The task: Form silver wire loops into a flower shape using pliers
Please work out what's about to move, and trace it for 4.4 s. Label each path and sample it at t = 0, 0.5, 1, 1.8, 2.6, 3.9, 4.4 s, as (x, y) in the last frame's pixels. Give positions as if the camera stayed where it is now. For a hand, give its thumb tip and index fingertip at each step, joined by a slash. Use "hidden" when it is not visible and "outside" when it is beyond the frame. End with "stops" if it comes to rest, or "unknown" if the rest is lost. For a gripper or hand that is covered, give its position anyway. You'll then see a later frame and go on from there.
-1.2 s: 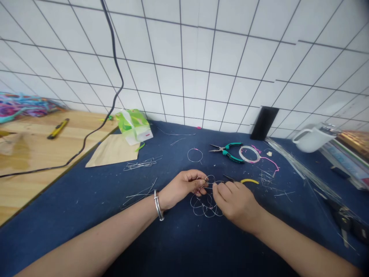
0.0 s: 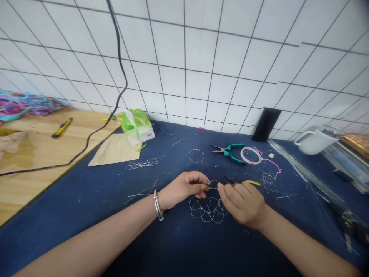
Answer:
right hand: (224, 195)/(218, 188) (228, 192)/(221, 187) (226, 195)/(220, 188) (225, 197)/(219, 190) (224, 196)/(218, 188) (221, 197)/(221, 201) (245, 202)/(240, 181)

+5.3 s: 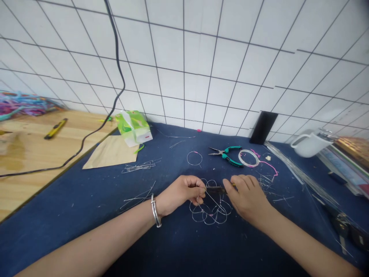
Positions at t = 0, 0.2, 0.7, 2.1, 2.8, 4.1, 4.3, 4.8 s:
silver wire flower: (209, 203) (209, 203) (210, 205) (210, 211) (210, 210) (208, 209) (208, 210) (205, 216)
yellow-handled pliers: (227, 189) (227, 188) (227, 190) (228, 195) (227, 194) (227, 194) (227, 195) (226, 198)
left hand: (206, 190)/(206, 192) (206, 191)/(206, 193) (207, 193)/(206, 194) (209, 199)/(210, 198) (208, 196)/(210, 194) (205, 195)/(203, 190) stops
right hand: (233, 191)/(224, 182) (232, 191)/(224, 181) (231, 193)/(223, 182) (233, 195)/(225, 188) (232, 195)/(224, 187) (229, 196)/(225, 188) (227, 197)/(224, 189) (227, 198)/(223, 192)

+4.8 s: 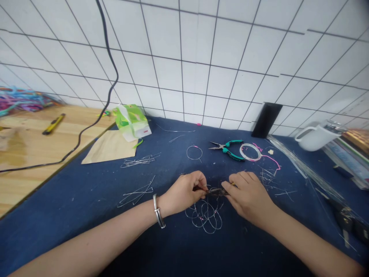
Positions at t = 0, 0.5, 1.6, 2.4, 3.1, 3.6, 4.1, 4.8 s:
left hand: (203, 192)/(206, 188) (203, 193)/(207, 190) (204, 190)/(206, 186) (209, 192)/(210, 186) (208, 188)/(210, 192) (206, 190)/(209, 195) (206, 193)/(208, 198) (204, 195)/(208, 199)

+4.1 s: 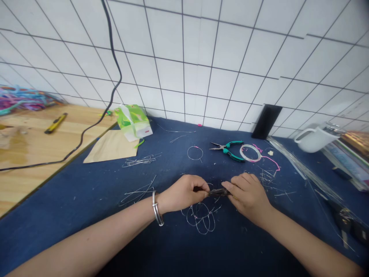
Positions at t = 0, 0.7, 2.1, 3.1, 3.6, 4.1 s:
silver wire flower: (200, 211) (200, 212) (205, 195) (206, 191) stops
yellow-handled pliers: (228, 193) (228, 194) (249, 195) stops
left hand: (207, 193)/(208, 198) (205, 194)/(209, 199) (205, 179)/(206, 183) (207, 179)/(207, 182) stops
right hand: (230, 191)/(224, 185) (230, 191)/(224, 186) (224, 186)/(214, 183) (222, 189)/(213, 180) (220, 188)/(213, 179) (220, 186)/(214, 177)

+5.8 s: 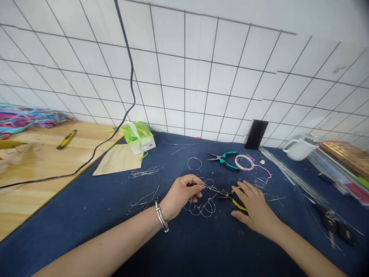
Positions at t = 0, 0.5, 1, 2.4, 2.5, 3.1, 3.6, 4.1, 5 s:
yellow-handled pliers: (235, 199) (237, 195) (226, 187) stops
right hand: (235, 210)/(232, 187) (241, 197)/(235, 193) (220, 193)/(223, 179) (222, 190)/(226, 179) (222, 190)/(225, 180) (222, 191)/(225, 179) (221, 192)/(224, 182) (220, 193)/(224, 184) (224, 193)/(224, 183)

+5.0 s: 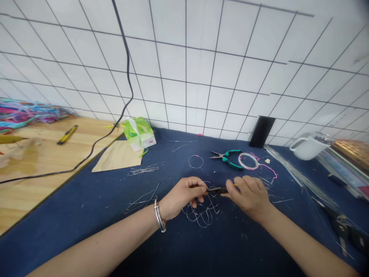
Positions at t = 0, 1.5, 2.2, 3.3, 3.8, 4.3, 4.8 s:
silver wire flower: (201, 206) (209, 203) (209, 205) (206, 195) (207, 199) stops
left hand: (207, 189)/(208, 191) (206, 185)/(207, 191) (207, 187)/(208, 193) (204, 181)/(206, 186) (206, 183)/(207, 188) (208, 189)/(208, 185) (210, 192)/(208, 185)
right hand: (227, 195)/(227, 184) (226, 195)/(228, 184) (228, 193)/(230, 185) (224, 196)/(228, 201) stops

